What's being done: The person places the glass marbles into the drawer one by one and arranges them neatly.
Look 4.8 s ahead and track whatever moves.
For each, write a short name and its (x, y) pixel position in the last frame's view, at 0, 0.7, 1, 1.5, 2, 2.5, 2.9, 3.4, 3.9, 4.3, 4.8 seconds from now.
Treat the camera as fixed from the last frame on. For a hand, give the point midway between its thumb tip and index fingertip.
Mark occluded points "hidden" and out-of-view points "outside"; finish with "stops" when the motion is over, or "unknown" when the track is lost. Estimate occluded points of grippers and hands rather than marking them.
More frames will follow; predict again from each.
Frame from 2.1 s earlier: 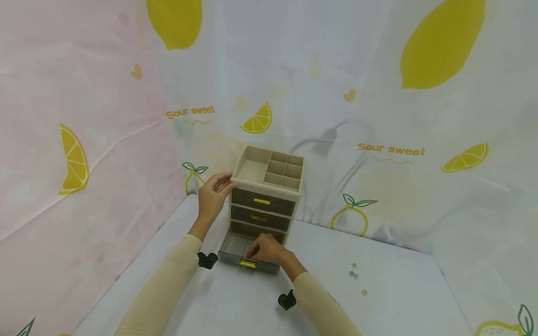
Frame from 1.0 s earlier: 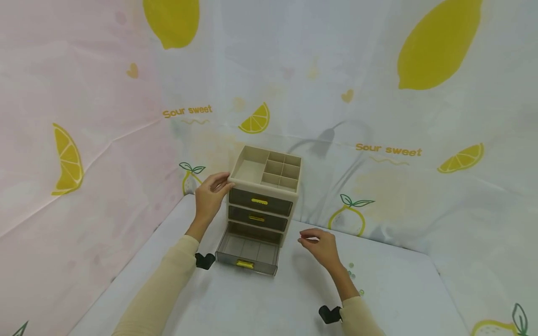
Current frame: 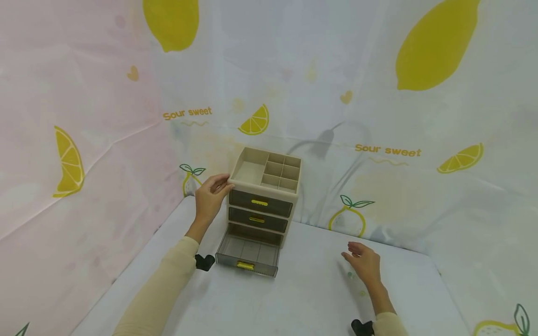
pale green glass marble: hidden hidden hidden (352, 267) (351, 265) (351, 265) (346, 258) (329, 245) (304, 242) (289, 237) (268, 244)
right hand: (341, 250) (347, 257) (347, 261) (347, 266) (348, 264) (348, 264) (342, 257) (325, 245) (300, 241) (284, 238) (262, 244)

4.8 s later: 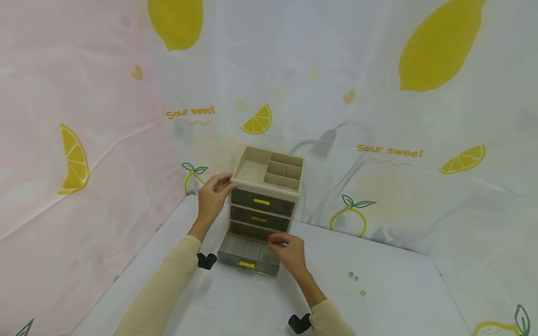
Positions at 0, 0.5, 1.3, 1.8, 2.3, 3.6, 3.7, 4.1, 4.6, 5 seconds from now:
pale green glass marble: (270, 243) (258, 252) hidden hidden hidden hidden hidden hidden hidden hidden
right hand: (264, 243) (252, 253) (244, 260) (242, 260) (244, 260) (324, 255) (334, 258) (359, 276) (362, 286) (359, 291)

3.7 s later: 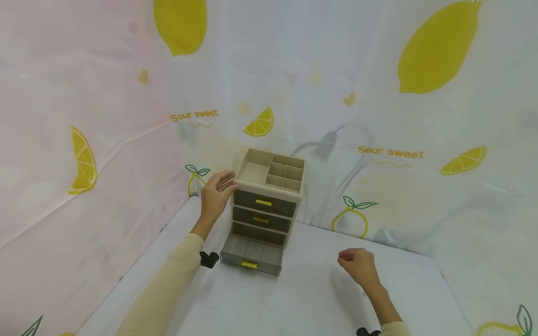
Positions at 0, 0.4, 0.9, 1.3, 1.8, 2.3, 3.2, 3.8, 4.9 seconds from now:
yellow-green glass marble: (364, 294) (364, 294) (364, 294) (364, 292) (364, 290) (361, 282) (308, 250) (281, 245) (259, 253)
right hand: (335, 259) (360, 276) (363, 287) (360, 291) (361, 293) (358, 284) (305, 250) (276, 247) (252, 255)

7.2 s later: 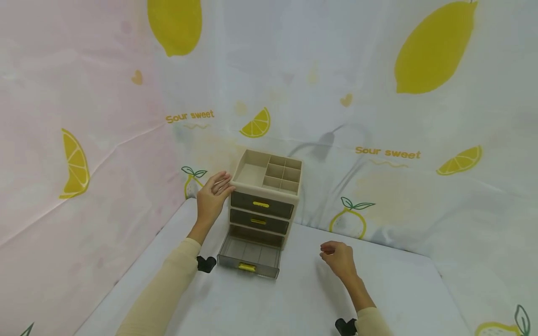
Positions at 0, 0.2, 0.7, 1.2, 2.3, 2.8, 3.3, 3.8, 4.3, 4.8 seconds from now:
blue-green glass marble: hidden hidden hidden (351, 275) (349, 274) (339, 265) (316, 251) (292, 245) (272, 251) (260, 257)
right hand: (317, 252) (330, 258) (348, 265) (348, 273) (347, 276) (335, 265) (313, 251) (288, 245) (267, 250) (255, 257)

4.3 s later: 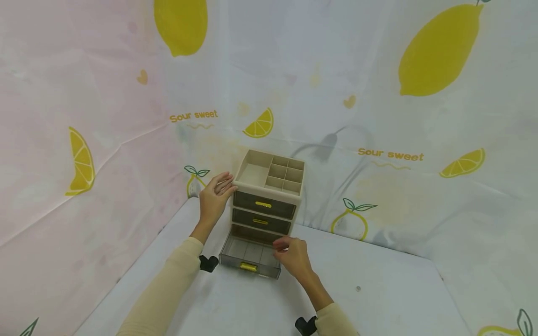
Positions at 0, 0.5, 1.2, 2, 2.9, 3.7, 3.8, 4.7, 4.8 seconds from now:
blue-green glass marble: (274, 251) (262, 257) hidden hidden hidden hidden hidden hidden hidden
right hand: (269, 250) (257, 257) (257, 263) (255, 260) (327, 254) (352, 283) (353, 283) (355, 288) (355, 289)

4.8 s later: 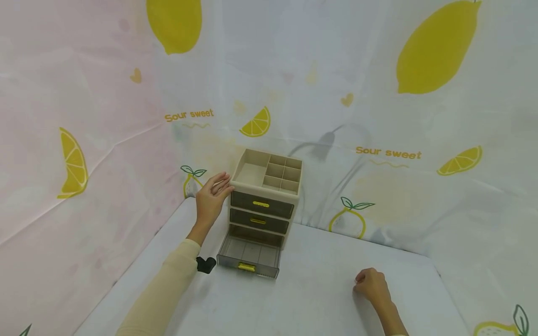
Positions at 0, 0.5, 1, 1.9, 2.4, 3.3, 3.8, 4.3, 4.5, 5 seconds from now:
grey-blue glass marble: (356, 284) (350, 278) (329, 266) (267, 241) (242, 245) hidden hidden hidden hidden hidden
right hand: (353, 287) (347, 280) (326, 266) (262, 240) (235, 245) (220, 250) (219, 253) (219, 254) (220, 252) (229, 237)

